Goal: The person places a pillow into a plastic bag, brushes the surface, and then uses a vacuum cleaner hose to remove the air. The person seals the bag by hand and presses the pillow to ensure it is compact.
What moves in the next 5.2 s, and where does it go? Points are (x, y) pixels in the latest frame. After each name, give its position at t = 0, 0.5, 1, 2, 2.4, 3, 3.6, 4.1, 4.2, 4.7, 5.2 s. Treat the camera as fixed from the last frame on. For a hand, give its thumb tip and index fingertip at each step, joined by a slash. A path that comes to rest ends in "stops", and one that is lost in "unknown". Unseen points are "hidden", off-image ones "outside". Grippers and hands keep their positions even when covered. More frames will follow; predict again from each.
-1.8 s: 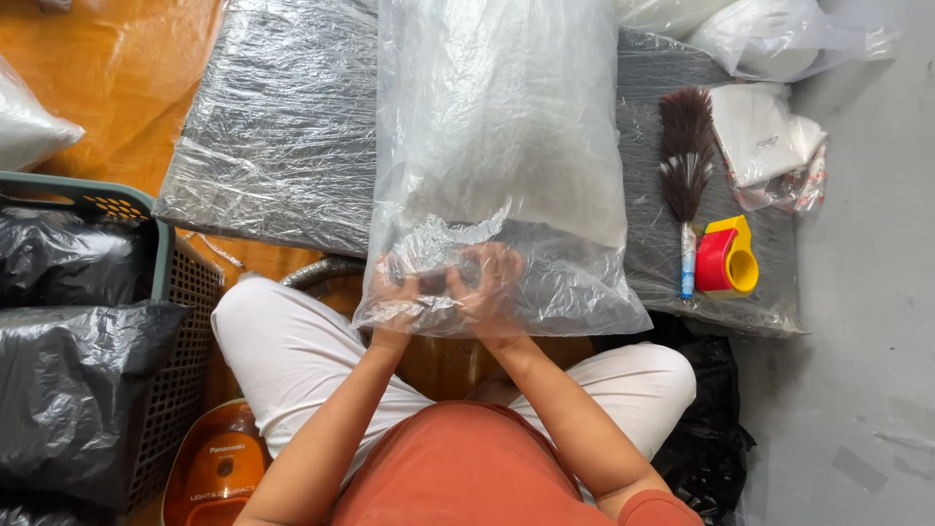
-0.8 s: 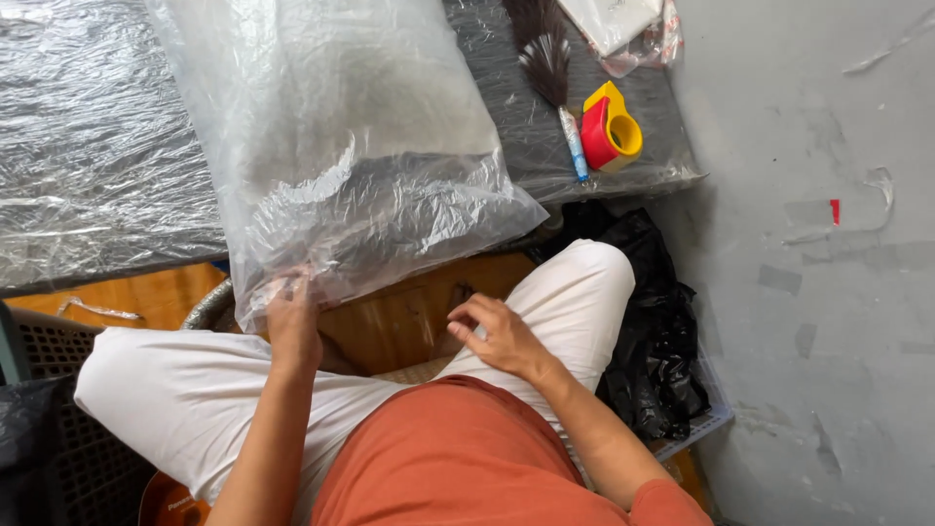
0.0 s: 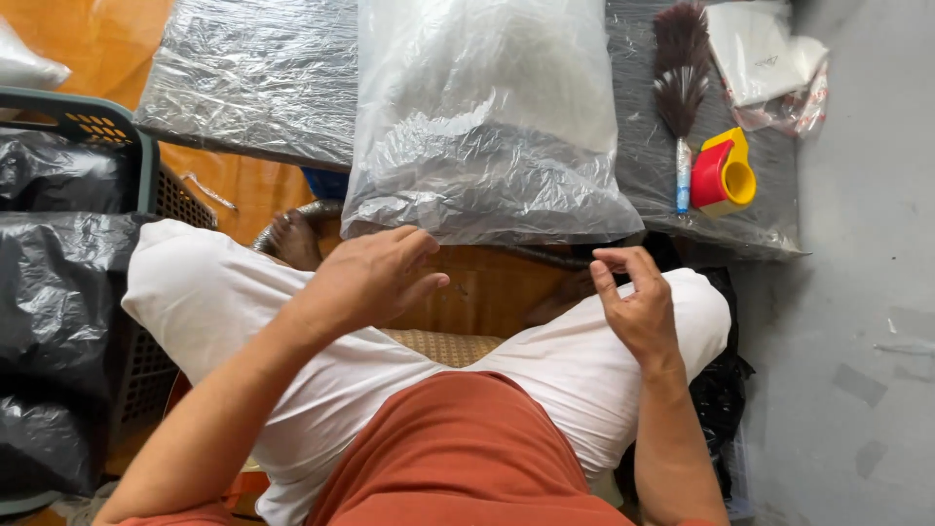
gray vacuum cleaner hose: (299, 215) (299, 215) (391, 234) (574, 274) (508, 307) (451, 274) (449, 285) stops
left hand: (439, 271)/(429, 247) (365, 85)/(351, 83) (384, 124)/(370, 107) (391, 148)/(352, 143) (379, 165)/(364, 188) (369, 158)/(361, 172) (379, 175)/(362, 207) (389, 182)/(380, 186) (392, 169)/(383, 170) stops
right hand: (598, 261)/(598, 254) (695, 176)/(696, 181) (649, 239)/(660, 254) (562, 288)/(571, 265) (473, 302)/(473, 292) (409, 244)/(418, 245) (396, 224)/(403, 229) (400, 224)/(406, 221) (401, 225)/(408, 223) (403, 226)/(407, 222) (408, 218)/(407, 216)

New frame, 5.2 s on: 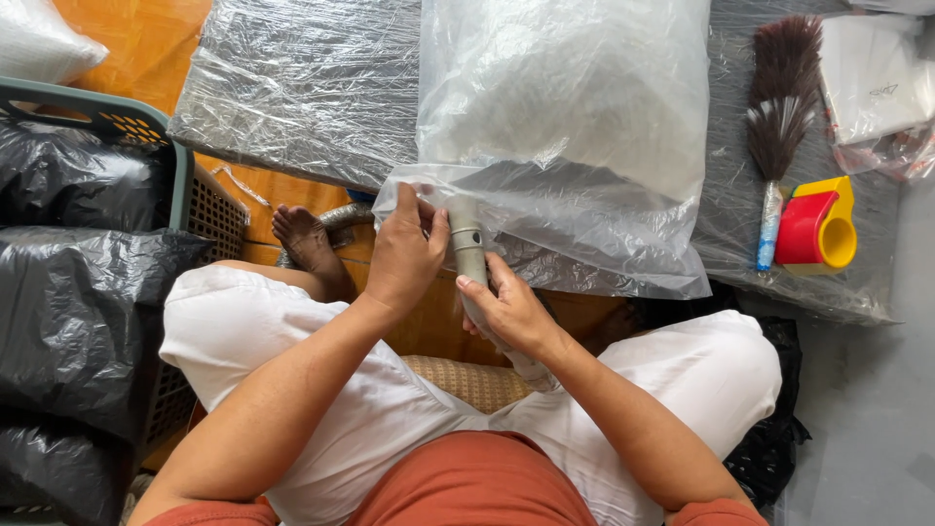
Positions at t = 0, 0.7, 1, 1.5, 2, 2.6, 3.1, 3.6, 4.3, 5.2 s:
left hand: (442, 210)/(429, 210) (450, 216)/(448, 219) (457, 214)/(454, 219) (453, 209)/(445, 213) (464, 193)/(458, 206) (461, 188)/(458, 199) (485, 189)/(482, 198) (469, 189)/(471, 204) (475, 182)/(479, 201) (492, 184)/(481, 167)
right hand: (460, 277)/(457, 266) (462, 273)/(461, 257) (460, 267)/(461, 252) (463, 265)/(463, 250) (458, 260)/(461, 245) (449, 257)/(462, 235) (500, 200)/(496, 208) (501, 199)/(504, 203) (496, 184)/(504, 181) (486, 213)/(507, 182)

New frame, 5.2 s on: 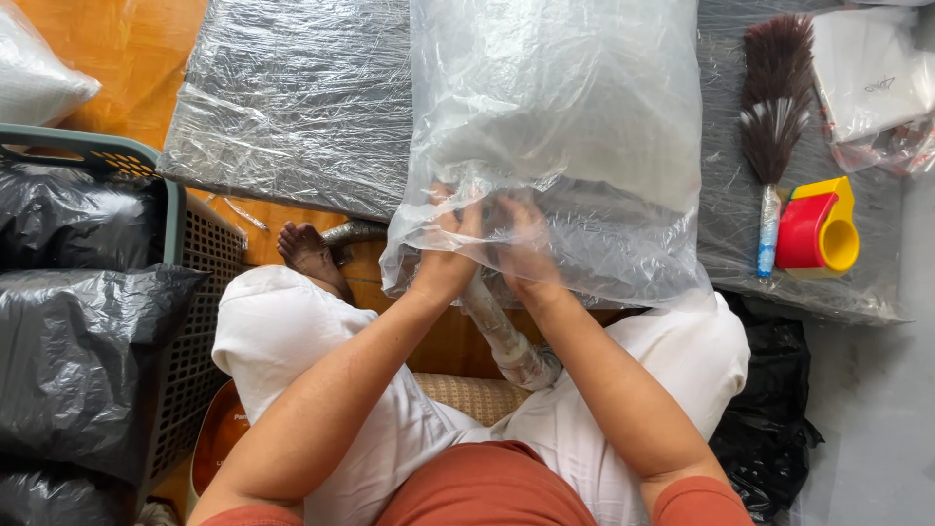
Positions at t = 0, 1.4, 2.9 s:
right hand: (479, 232)/(498, 200) (466, 250)/(489, 204) (503, 196)/(501, 206)

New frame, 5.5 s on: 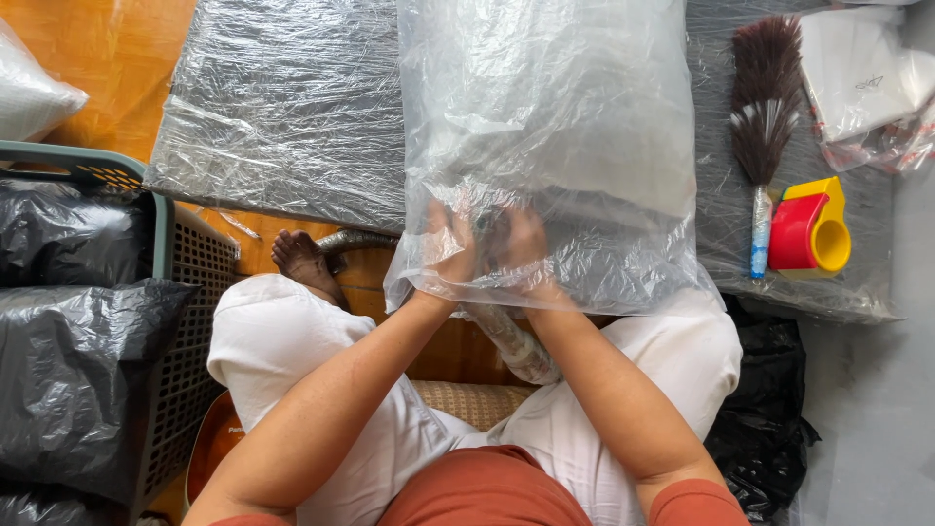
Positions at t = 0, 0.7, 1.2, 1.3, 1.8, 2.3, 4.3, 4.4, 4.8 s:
left hand: (474, 215)/(453, 200) (470, 220)/(447, 204) (474, 222)/(451, 204) (474, 223)/(451, 204) (468, 237)/(442, 212) (503, 228)/(491, 198) (455, 214)/(459, 207) (425, 204)/(454, 193) (473, 214)/(465, 200)
right hand: (494, 238)/(502, 218) (509, 226)/(513, 223) (520, 220)/(521, 224) (523, 219)/(523, 222) (490, 247)/(513, 225) (522, 219)/(528, 217) (522, 213)/(515, 231) (518, 212)/(513, 235) (482, 213)/(496, 220)

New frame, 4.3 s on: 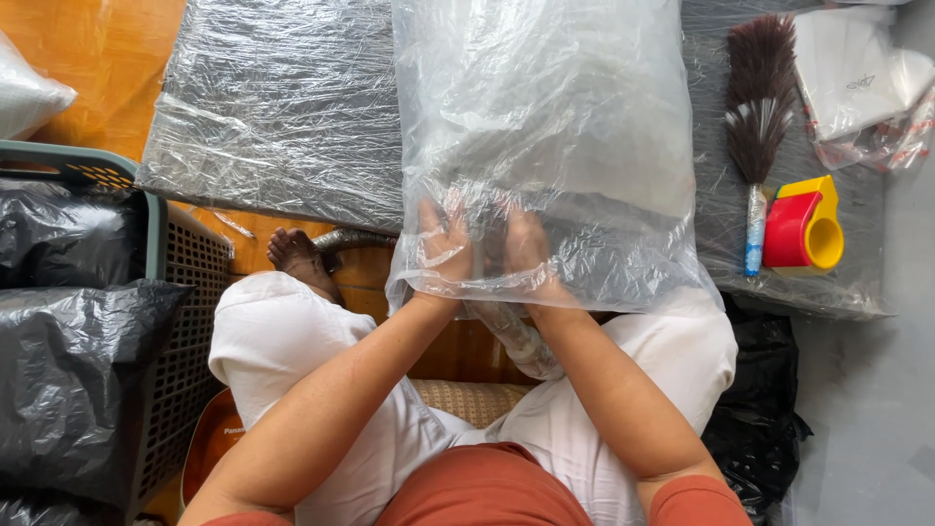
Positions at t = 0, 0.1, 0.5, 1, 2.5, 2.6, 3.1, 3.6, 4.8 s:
clear plastic bag with white pillow: (544, 153) (543, 153) (545, 151) (550, 141) (581, 137) (577, 134) (567, 129) (571, 135) (563, 137)
gray vacuum cleaner hose: (505, 324) (505, 325) (505, 322) (507, 318) (532, 338) (531, 338) (528, 331) (523, 336) (519, 338)
left hand: (452, 212)/(456, 206) (422, 202)/(450, 192) (470, 213)/(462, 198) (473, 217)/(462, 192) (499, 182)/(473, 215) (500, 188)/(476, 223) (491, 194)/(481, 207) (496, 191)/(509, 197) (507, 185)/(515, 205)
right hand: (519, 212)/(512, 230) (516, 211)/(510, 234) (478, 212)/(492, 219) (478, 197)/(464, 205) (464, 182)/(448, 181) (463, 177)/(446, 173) (470, 164)/(457, 170) (481, 168)/(459, 185) (497, 222)/(507, 204)

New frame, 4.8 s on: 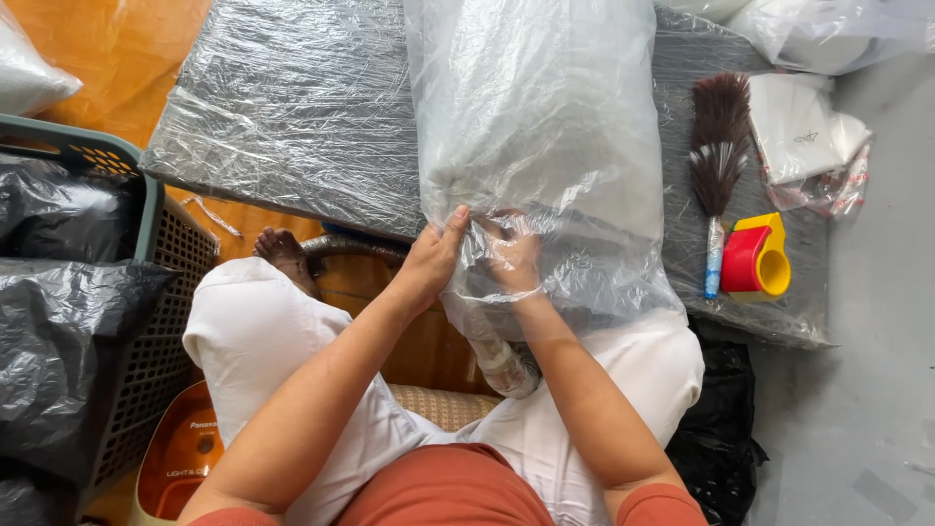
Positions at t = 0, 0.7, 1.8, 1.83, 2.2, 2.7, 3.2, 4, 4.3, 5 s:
gray vacuum cleaner hose: (488, 340) (495, 344) (495, 327) (496, 326) (504, 331) (493, 326) (495, 321) stops
left hand: (484, 191)/(491, 214) (482, 193)/(480, 205) (474, 197)/(476, 206) (474, 196)/(476, 206) (495, 192)/(472, 201) (510, 220)/(490, 220) stops
right hand: (475, 234)/(485, 218) (473, 230)/(484, 217) (528, 290)/(508, 260) (529, 289)/(508, 261) (518, 289)/(508, 291) (509, 307)/(502, 283) (598, 250)/(630, 265) (600, 222)/(552, 228) (543, 263)/(539, 251) (525, 230)/(540, 230)

